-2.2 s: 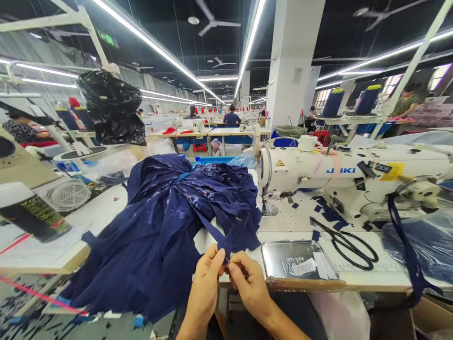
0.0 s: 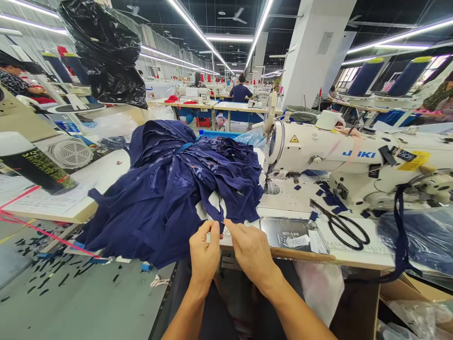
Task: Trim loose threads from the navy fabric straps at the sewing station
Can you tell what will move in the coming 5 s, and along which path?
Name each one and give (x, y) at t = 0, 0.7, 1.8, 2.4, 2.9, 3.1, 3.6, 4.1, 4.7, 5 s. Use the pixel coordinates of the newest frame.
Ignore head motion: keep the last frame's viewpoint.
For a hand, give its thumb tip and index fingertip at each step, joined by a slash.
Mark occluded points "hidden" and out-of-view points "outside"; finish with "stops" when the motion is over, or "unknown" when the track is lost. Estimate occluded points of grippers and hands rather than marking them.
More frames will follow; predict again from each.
left hand: (217, 224)/(221, 236) (217, 224)/(220, 237) (215, 224)/(218, 237) (215, 224)/(215, 239) (216, 225)/(216, 240) (216, 227)/(217, 240) (216, 230)/(218, 240) (213, 226)/(213, 239) (212, 229)/(215, 242) (211, 230)/(215, 241)
right hand: (233, 232)/(223, 222) (233, 236)/(219, 226) (230, 235)/(215, 230) (230, 238)/(216, 230) (230, 238)/(215, 230) (230, 238)/(214, 231) (231, 240)/(216, 236) (228, 240)/(214, 235) stops

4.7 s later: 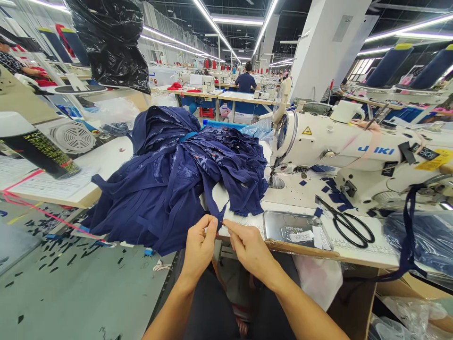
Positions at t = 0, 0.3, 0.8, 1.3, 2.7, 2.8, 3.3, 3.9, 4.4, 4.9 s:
navy fabric strap: (218, 215) (218, 214) (217, 215) (217, 214) (223, 211) (205, 213) (216, 215) (216, 214) (223, 210) (217, 208)
wooden-handled thread pick: hidden hidden hidden hidden (242, 256) (291, 245) hidden hidden hidden hidden
left hand: (217, 220)/(218, 233) (215, 221)/(218, 232) (218, 217)/(217, 231) (216, 218)/(218, 230) (215, 217)/(215, 232) (204, 214)/(204, 231) (214, 217)/(216, 231) (214, 216)/(216, 229) (226, 219)/(229, 214) (219, 210)/(222, 216)
right hand: (231, 232)/(216, 228) (230, 231)/(214, 226) (228, 231)/(216, 233) (229, 230)/(214, 228) (259, 209)/(246, 203) (314, 209)/(300, 201) (231, 219)/(226, 209) (228, 219)/(222, 219) (232, 216)/(232, 221) (228, 218)/(224, 224)

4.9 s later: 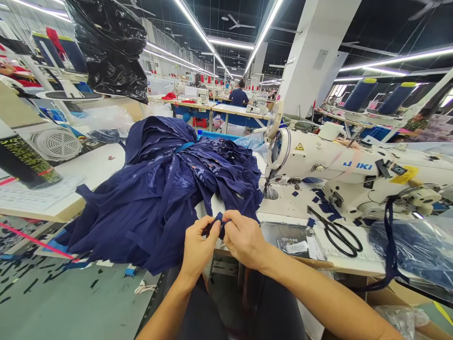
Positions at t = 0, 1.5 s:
left hand: (220, 223)/(222, 229) (211, 223)/(213, 225)
right hand: (229, 231)/(225, 237) (227, 221)/(231, 223)

